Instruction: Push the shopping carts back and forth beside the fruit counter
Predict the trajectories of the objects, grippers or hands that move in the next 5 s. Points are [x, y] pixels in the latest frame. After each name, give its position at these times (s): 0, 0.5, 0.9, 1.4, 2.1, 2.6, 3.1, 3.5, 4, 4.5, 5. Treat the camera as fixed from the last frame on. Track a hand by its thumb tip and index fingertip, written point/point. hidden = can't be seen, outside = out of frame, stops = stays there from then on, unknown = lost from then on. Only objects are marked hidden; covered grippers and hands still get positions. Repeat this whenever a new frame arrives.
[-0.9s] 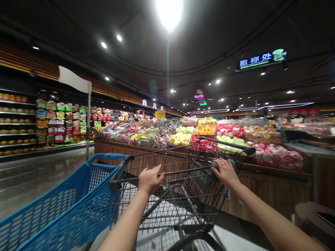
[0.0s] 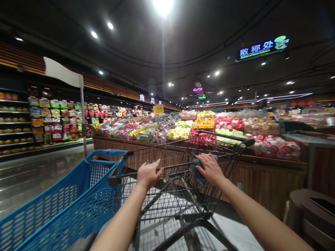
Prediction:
blue-gray cloth: [205, 164] [197, 164] [202, 164] [205, 163] [203, 164] [194, 165] [212, 160] [194, 165] [208, 163] [204, 164] [192, 166]
right hand: [195, 166]/[194, 157] [185, 170]/[186, 158] [195, 168]/[194, 158] [192, 168]/[193, 156] [194, 167]/[194, 156] [183, 170]/[184, 158] [202, 164]/[203, 155] [183, 172]/[185, 158] [199, 167]/[199, 156] [191, 168]/[194, 157] [185, 174]/[184, 160]

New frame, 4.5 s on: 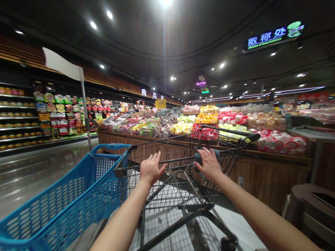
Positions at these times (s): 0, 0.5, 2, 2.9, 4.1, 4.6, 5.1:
blue-gray cloth: [207, 158] [194, 159] [202, 159] [203, 158] [207, 157] [192, 161] [206, 157]
right hand: [193, 162]/[197, 151] [188, 166]/[187, 153] [194, 164]/[194, 151] [195, 164]/[196, 150] [198, 161]/[199, 149] [180, 167]/[184, 152] [197, 162]/[198, 150]

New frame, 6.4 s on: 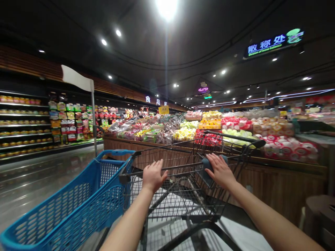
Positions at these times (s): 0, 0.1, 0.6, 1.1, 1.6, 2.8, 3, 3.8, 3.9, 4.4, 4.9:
blue-gray cloth: [214, 165] [215, 164] [198, 166] [211, 166] [202, 165] [201, 167] [198, 167] [210, 165] [202, 167] [198, 167] [211, 165]
right hand: [205, 168]/[206, 156] [205, 168]/[207, 155] [187, 174]/[189, 158] [203, 170]/[203, 156] [190, 174]/[194, 157] [188, 173]/[192, 159] [186, 174]/[188, 159] [196, 170]/[200, 157] [189, 173]/[193, 158] [191, 175]/[190, 159] [198, 171]/[202, 157]

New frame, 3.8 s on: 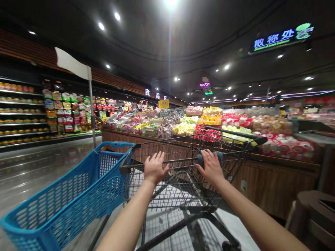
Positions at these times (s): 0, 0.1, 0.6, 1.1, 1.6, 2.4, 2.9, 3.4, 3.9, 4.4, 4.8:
blue-gray cloth: [209, 159] [202, 161] [198, 161] [211, 159] [199, 161] [212, 159] [199, 161] [213, 160] [203, 162] [214, 158] [216, 159]
right hand: [195, 164]/[200, 151] [189, 167]/[193, 152] [191, 168]/[191, 153] [198, 164]/[202, 151] [189, 168]/[191, 153] [198, 164]/[203, 152] [189, 167]/[191, 153] [202, 164]/[205, 152] [190, 166]/[194, 153] [203, 164]/[205, 152] [201, 164]/[206, 152]

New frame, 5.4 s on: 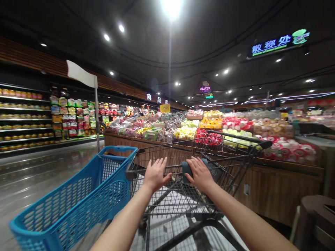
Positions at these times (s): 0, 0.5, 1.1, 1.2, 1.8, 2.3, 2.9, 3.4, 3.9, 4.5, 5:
black wire shopping cart: [192, 181] [191, 181] [192, 184] [192, 183] [191, 182] [193, 180] [198, 188] [195, 187] [198, 190] [192, 189] [192, 189]
blue-gray cloth: [194, 167] [209, 164] [202, 169] [194, 170] [189, 169] [187, 168] [211, 167] [194, 171] [206, 170] [182, 173] [180, 174]
left hand: [170, 173]/[167, 158] [170, 174]/[167, 161] [174, 174]/[169, 161] [172, 173]/[167, 161] [168, 171]/[164, 162] [167, 170]/[162, 160] [173, 176]/[167, 161] [169, 179]/[166, 163] [173, 180]/[168, 163] [159, 182]/[158, 165] [157, 182]/[156, 165]
right hand: [187, 173]/[187, 161] [199, 170]/[200, 161] [187, 172]/[190, 162] [181, 172]/[184, 162] [177, 172]/[178, 163] [174, 173]/[176, 161] [198, 171]/[201, 159] [186, 178]/[186, 163] [189, 174]/[194, 162] [172, 181]/[171, 165] [170, 182]/[169, 166]

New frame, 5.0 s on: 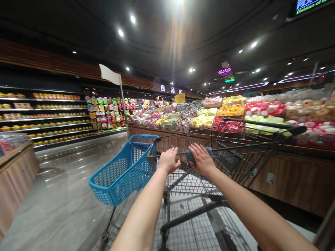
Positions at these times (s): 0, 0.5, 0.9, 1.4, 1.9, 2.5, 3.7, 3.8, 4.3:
blue-gray cloth: [199, 155] [198, 156] [219, 154] [202, 156] [220, 153] [221, 154] [220, 154] [226, 153] [207, 155]
left hand: [179, 160]/[178, 148] [177, 163]/[175, 149] [178, 164]/[175, 150] [181, 162]/[175, 149] [184, 162]/[178, 148] [179, 162]/[176, 149] [171, 160]/[169, 149] [173, 160]/[170, 150] [177, 161]/[172, 150]
right hand: [191, 161]/[189, 148] [189, 163]/[187, 149] [206, 159]/[207, 146] [194, 161]/[193, 149] [206, 156]/[208, 146] [209, 157]/[209, 147] [211, 157]/[210, 146] [217, 156]/[217, 145] [197, 160]/[197, 148]

